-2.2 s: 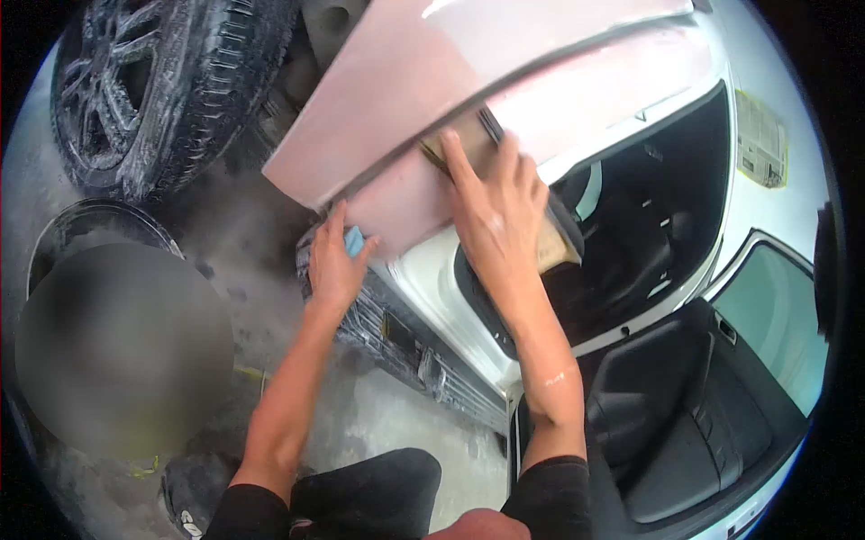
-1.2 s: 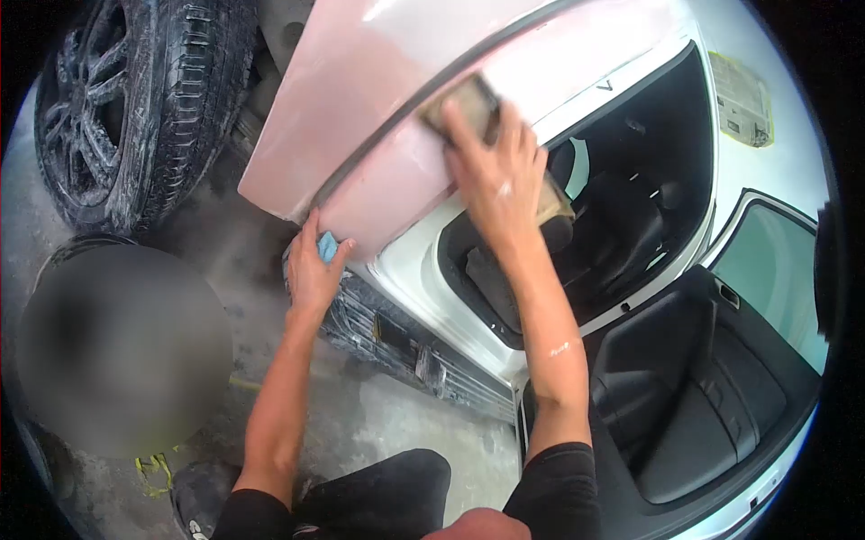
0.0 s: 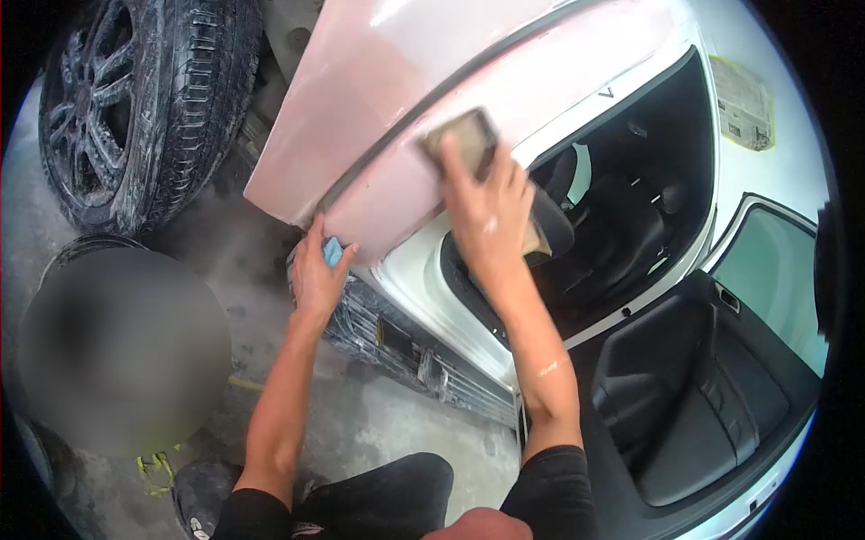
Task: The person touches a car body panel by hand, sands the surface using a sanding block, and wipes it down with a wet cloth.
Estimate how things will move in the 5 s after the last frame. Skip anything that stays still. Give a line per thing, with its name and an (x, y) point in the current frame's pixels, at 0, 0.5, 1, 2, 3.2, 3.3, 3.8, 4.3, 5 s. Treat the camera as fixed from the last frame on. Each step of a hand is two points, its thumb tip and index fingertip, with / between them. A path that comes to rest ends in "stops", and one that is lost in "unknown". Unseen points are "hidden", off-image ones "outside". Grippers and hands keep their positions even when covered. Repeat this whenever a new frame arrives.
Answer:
sanding block wrapped in tan sandpaper: (487, 189) (477, 165) (472, 192) (493, 167) (492, 200) (485, 179) (467, 183) (477, 191) (479, 186)
right hand: (466, 180)/(447, 138) (448, 162)/(423, 116) (449, 187)/(426, 144) (470, 151)/(457, 100) (471, 205)/(444, 169) (458, 186)/(426, 149) (435, 187)/(410, 141) (445, 193)/(427, 148) (450, 187)/(426, 148)

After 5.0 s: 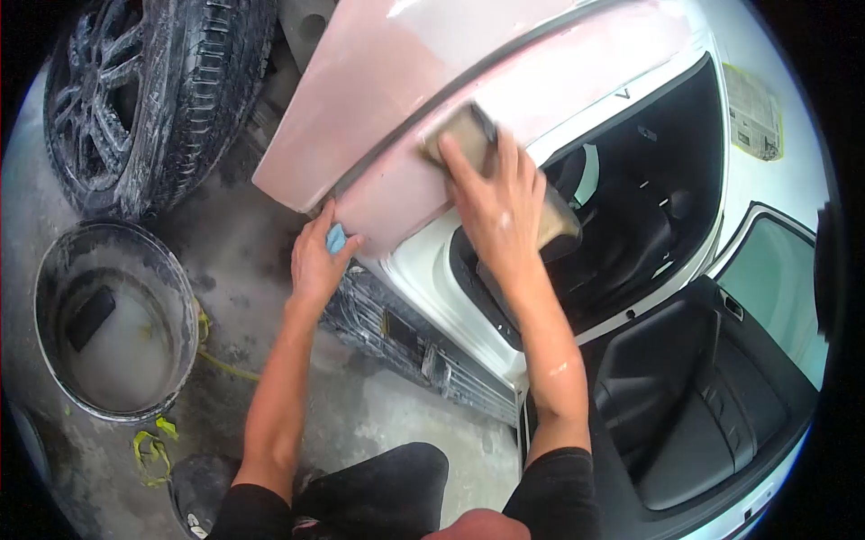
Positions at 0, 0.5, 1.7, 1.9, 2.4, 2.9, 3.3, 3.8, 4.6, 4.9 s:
sanding block wrapped in tan sandpaper: (497, 180) (517, 143) (362, 399) (350, 395) (359, 387) (347, 389) (381, 405) (373, 402) (375, 412) (369, 410)
small blue cloth: (335, 238) (334, 241) (531, 71) (510, 140) hidden hidden hidden hidden (522, 24) (601, 65)
left hand: (358, 240)/(326, 199) (357, 242)/(325, 201) (557, 83)/(539, 64) (520, 135)/(524, 136) (158, 340)/(134, 326) (129, 415)/(128, 411) (139, 427)/(138, 423) (140, 408)/(137, 400) (524, 56)/(502, 8) (595, 86)/(604, 49)
right hand: (467, 179)/(446, 138) (492, 137)/(475, 87) (357, 376)/(343, 351) (343, 373)/(330, 353) (361, 351)/(338, 357) (347, 349)/(322, 347) (376, 386)/(342, 367) (362, 391)/(339, 366) (372, 396)/(343, 363) (367, 398)/(339, 364)

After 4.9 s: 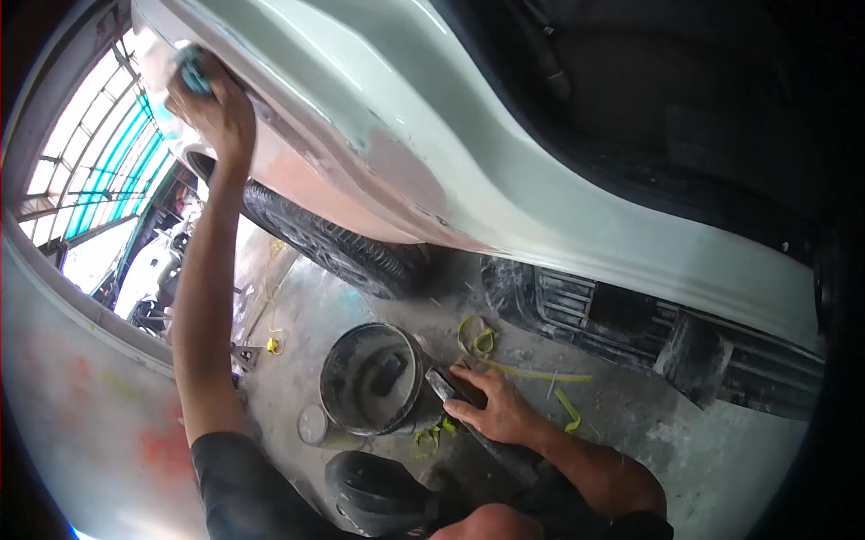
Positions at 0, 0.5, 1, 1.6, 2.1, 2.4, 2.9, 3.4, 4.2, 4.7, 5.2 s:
sanding block wrapped in tan sandpaper: (480, 423) (500, 432) (517, 407) (506, 410) (330, 212) (288, 170) (297, 170) (315, 193) (300, 194) (304, 199) (294, 187)
small blue cloth: (193, 70) (385, 247) (428, 313) (453, 279) (462, 264) stops
left hand: (214, 53)/(188, 60) (378, 269)/(391, 247) (424, 294)/(423, 297) (457, 264)/(445, 254) (472, 248)/(429, 244) (475, 245)/(421, 244) (467, 249)/(428, 241) (464, 248)/(427, 243) (472, 249)/(424, 243) (467, 249)/(424, 241) (469, 249)/(432, 240)
right hand: (446, 408)/(458, 372) (463, 425)/(472, 384) (486, 419)/(489, 374) (478, 412)/(482, 367) (377, 229)/(306, 204) (338, 174)/(288, 179) (337, 176)/(300, 180) (354, 193)/(315, 197) (330, 197)/(304, 198) (329, 202)/(310, 195) (322, 192)/(304, 193)

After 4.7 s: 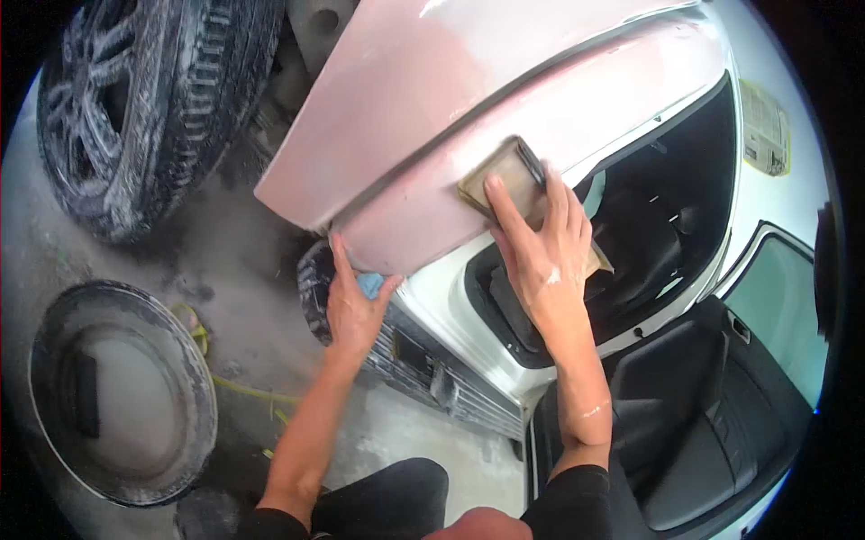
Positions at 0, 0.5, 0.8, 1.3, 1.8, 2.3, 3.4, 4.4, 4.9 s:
sanding block wrapped in tan sandpaper: (534, 216) (547, 206) (546, 212) (528, 187) (534, 211) (544, 220) (528, 209) (533, 206) (522, 188)
right hand: (508, 221)/(483, 173) (518, 213)/(492, 168) (530, 226)/(501, 190) (505, 200)/(469, 164) (515, 233)/(489, 196) (523, 230)/(491, 196) (504, 213)/(471, 164) (505, 213)/(484, 163) (490, 188)/(473, 139)

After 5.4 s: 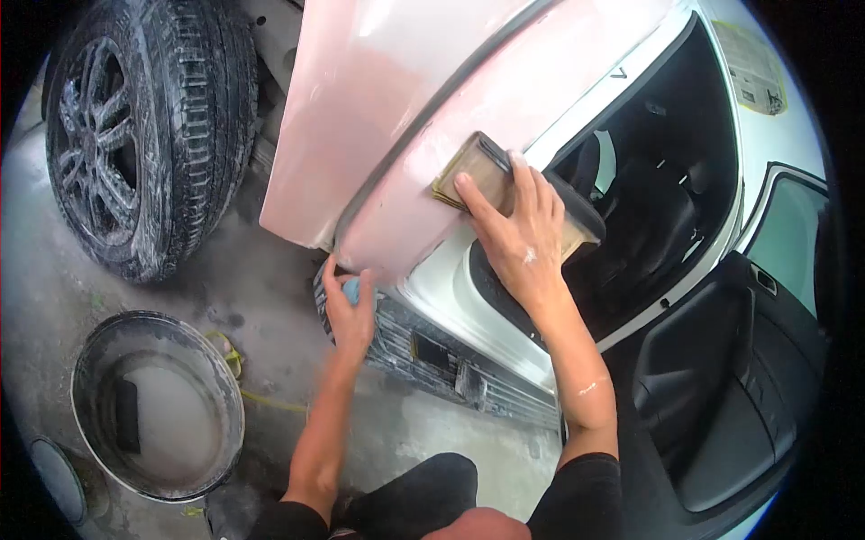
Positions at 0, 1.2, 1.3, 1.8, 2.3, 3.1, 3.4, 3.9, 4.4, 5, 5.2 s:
sanding block wrapped in tan sandpaper: (515, 204) (389, 414) (392, 415) (385, 414) (376, 409) (408, 393) (411, 389) (414, 388) (410, 394) (454, 320) (468, 279)
small blue cloth: (351, 290) (385, 213) (312, 249) (175, 428) hidden hidden hidden hidden hidden hidden hidden
left hand: (365, 273)/(335, 257) (378, 243)/(401, 229) (310, 271)/(326, 256) (184, 403)/(163, 375) (481, 182)/(475, 120) (446, 264)/(420, 210) (442, 241)/(404, 187) (464, 241)/(449, 186) (420, 265)/(417, 213) (384, 276)/(346, 232) (385, 275)/(343, 232)
right hand: (488, 216)/(459, 177) (371, 417)/(363, 387) (375, 420)/(365, 389) (366, 422)/(352, 393) (355, 414)/(345, 385) (395, 407)/(388, 376) (396, 404)/(392, 371) (402, 403)/(395, 371) (392, 408)/(387, 376) (432, 340)/(436, 303) (449, 290)/(428, 256)

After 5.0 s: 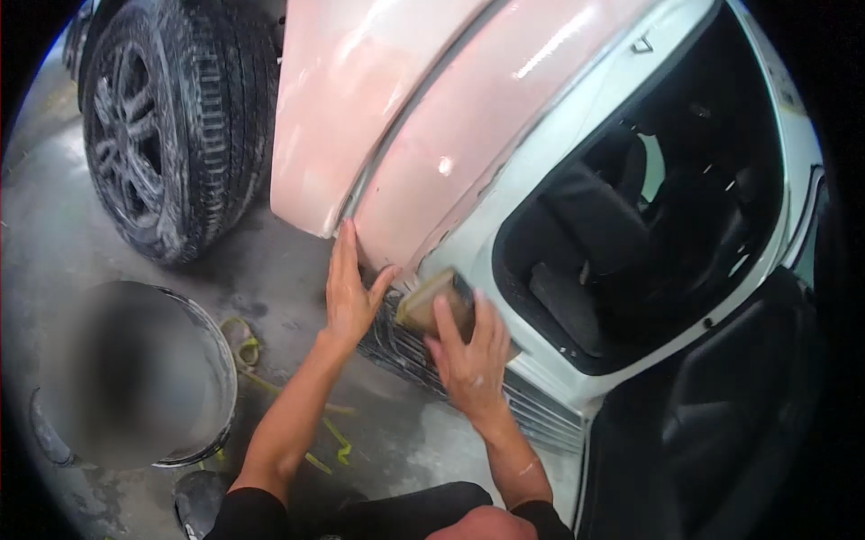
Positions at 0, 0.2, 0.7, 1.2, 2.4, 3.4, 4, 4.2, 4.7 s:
sanding block wrapped in tan sandpaper: (457, 321) (469, 274) (450, 213) (454, 198) (507, 147) (591, 49) (530, 162) (585, 73) (489, 146)
left hand: (391, 269)/(348, 219) (391, 269)/(346, 220) (391, 270)/(343, 221) (390, 270)/(343, 219) (414, 264)/(349, 202) (402, 266)/(350, 204) stops
right hand: (433, 342)/(435, 300) (450, 286)/(423, 244) (431, 226)/(394, 174) (435, 220)/(392, 172) (481, 144)/(441, 86) (547, 28)/outside (501, 179)/(478, 121) (544, 58)/(540, 4) (462, 164)/(423, 110)

